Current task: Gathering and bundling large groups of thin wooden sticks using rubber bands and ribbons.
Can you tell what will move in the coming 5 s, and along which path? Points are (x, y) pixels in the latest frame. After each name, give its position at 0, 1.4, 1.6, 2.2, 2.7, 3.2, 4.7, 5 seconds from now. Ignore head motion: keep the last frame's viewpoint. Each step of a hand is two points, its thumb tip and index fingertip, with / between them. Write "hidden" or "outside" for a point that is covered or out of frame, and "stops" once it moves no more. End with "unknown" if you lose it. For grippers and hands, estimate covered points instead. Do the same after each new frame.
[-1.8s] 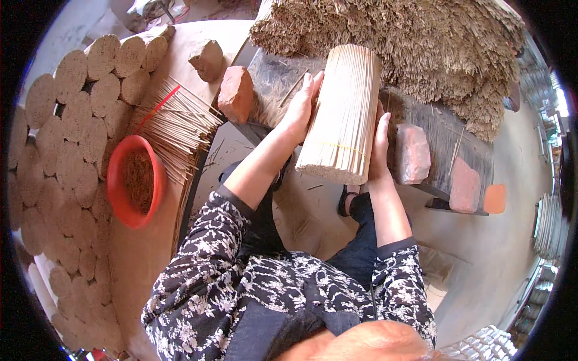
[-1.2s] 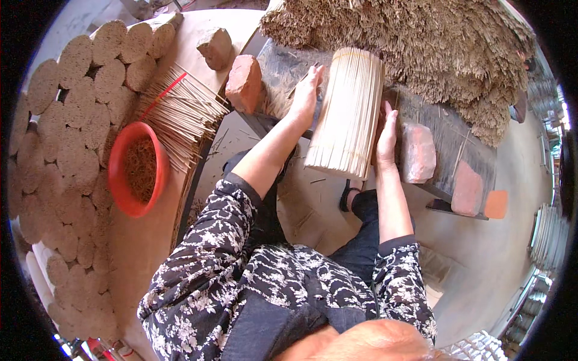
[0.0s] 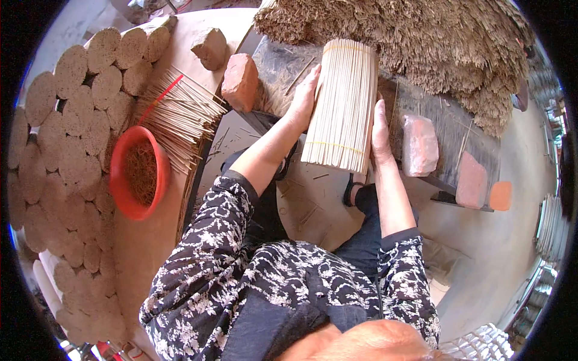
left hand: (314, 71)/(324, 68) (319, 74)/(326, 71) (325, 71)/(336, 69) (319, 72)/(320, 68) (321, 73)/(325, 75) (318, 75)/(328, 79) (319, 80)/(327, 89) (321, 75)/(335, 84)
right hand: (385, 101)/(368, 90) (390, 102)/(374, 91) (398, 105)/(375, 89) (392, 100)/(370, 93) (394, 101)/(371, 97) (387, 102)/(368, 100) (386, 103)/(368, 98) (386, 104)/(363, 101)

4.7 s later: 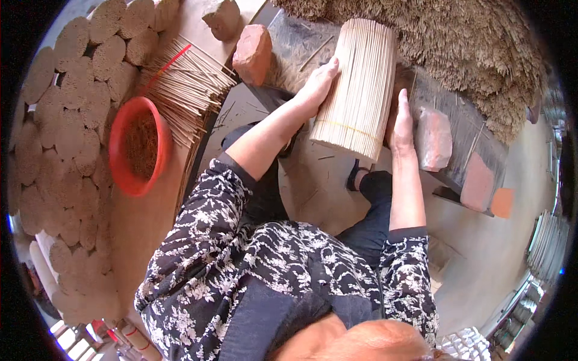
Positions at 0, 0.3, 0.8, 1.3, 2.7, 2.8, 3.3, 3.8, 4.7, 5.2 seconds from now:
tied bundle of thin wooden sticks: (357, 88) (362, 85) (367, 81) (367, 77) (395, 52) (396, 53) (329, 20) (402, 122) (419, 198) (432, 210)
left hand: (335, 59)/(342, 69) (339, 53)/(351, 65) (347, 96)/(350, 104) (338, 54)/(342, 67) (335, 36)/(352, 25) (337, 38)/(359, 32) (324, 54)/(315, 41) (381, 117)/(384, 116) (415, 187)/(424, 199) (435, 195)/(443, 207)
right hand: (402, 91)/(383, 83) (404, 91)/(379, 86) (389, 111)/(382, 106) (407, 90)/(394, 91) (439, 73)/(422, 55) (430, 70)/(416, 56) (431, 80)/(403, 64) (449, 159)/(428, 146) (443, 207)/(448, 208) (461, 212)/(459, 211)

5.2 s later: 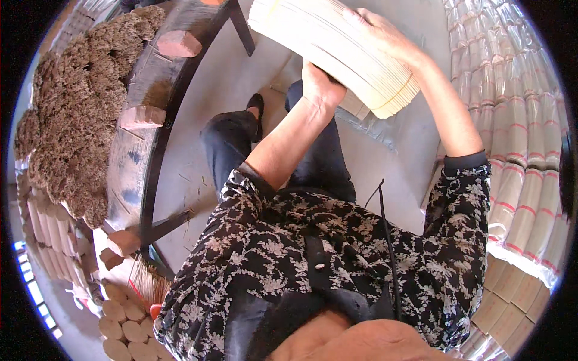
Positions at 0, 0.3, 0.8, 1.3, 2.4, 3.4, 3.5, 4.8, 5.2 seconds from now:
tied bundle of thin wooden sticks: (334, 50) (340, 40) (354, 16) (413, 54) (432, 73) (400, 18) (400, 18) hidden hidden
left hand: (311, 43)/(335, 35) (323, 34)/(345, 27) (339, 15)/(359, 11) (399, 48)/(412, 48) (426, 75)/(433, 79) (359, 54)/(388, 87) (340, 51)/(373, 85) (35, 177)/(40, 158) (30, 209)/(34, 193)
right hand: (346, 15)/(353, 15) (347, 8)/(359, 3) outside (426, 22)/(432, 40) (442, 58)/(442, 66) (402, 86)/(400, 86) (391, 83)/(389, 85) unknown

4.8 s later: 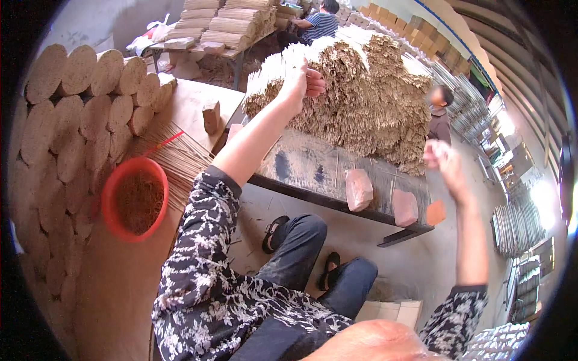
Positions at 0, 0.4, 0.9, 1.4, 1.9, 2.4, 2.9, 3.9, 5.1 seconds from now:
uneven bundle of thin wooden sticks: hidden hidden (378, 37) (378, 33) (380, 37) (389, 65) (373, 71) (349, 108) (362, 107)
left hand: (301, 56)/(317, 75) (260, 18)/(274, 36) outside/(315, 4) outside/(341, 0) (380, 9)/(377, 19) (402, 38)/(401, 43) (359, 51)/(365, 62) (305, 135)/(309, 109) (331, 128)/(333, 107)
right hand: (435, 144)/(427, 147) (423, 36)/(420, 47) (399, 19)/(395, 30) (390, 17)/(382, 24) (392, 17)/(382, 19) (421, 52)/(406, 49) (404, 71)/(386, 74) (378, 118)/(368, 106) (391, 125)/(380, 114)

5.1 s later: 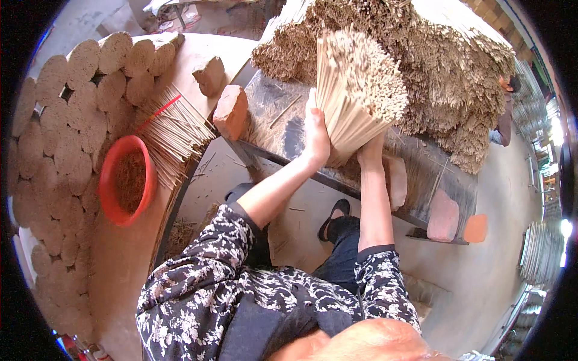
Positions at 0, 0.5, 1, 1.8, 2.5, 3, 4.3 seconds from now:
uneven bundle of thin wooden sticks: (356, 95) (362, 104) (362, 103) (359, 108) (365, 105) (362, 103) (360, 114)
right hand: (383, 116)/(374, 104) (379, 125)/(370, 111) (379, 125)/(365, 111) (393, 124)/(385, 112) (382, 128)/(373, 113) (373, 126)/(368, 113) (384, 130)/(380, 120)

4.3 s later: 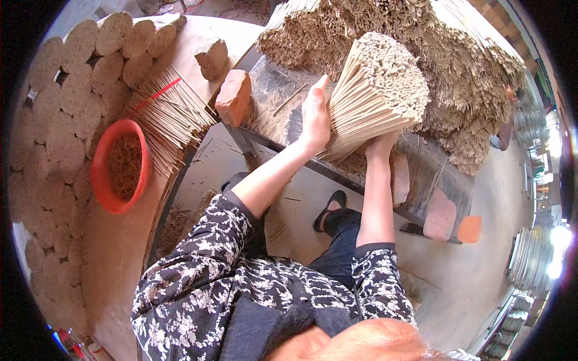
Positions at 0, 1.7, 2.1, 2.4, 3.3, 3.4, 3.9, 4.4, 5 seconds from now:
uneven bundle of thin wooden sticks: (372, 96) (377, 92) (372, 99) (369, 99) (369, 92) (368, 92) (362, 93) (352, 97) (361, 86)
left hand: (321, 87)/(327, 78) (325, 87)/(344, 80) (309, 76)/(328, 76) (308, 71)/(329, 75) (334, 76)/(344, 72) (336, 77)/(345, 72) (328, 74)/(343, 73) (319, 71)/(335, 67) (339, 109)/(321, 68)
right hand: (398, 114)/(393, 103) (392, 115)/(384, 103) (464, 109)/(448, 73) (422, 73)/(419, 57) (399, 44)/(389, 23) (386, 55)/(384, 25) (382, 31)/(383, 22) (356, 43)/(359, 38) (405, 107)/(389, 93)

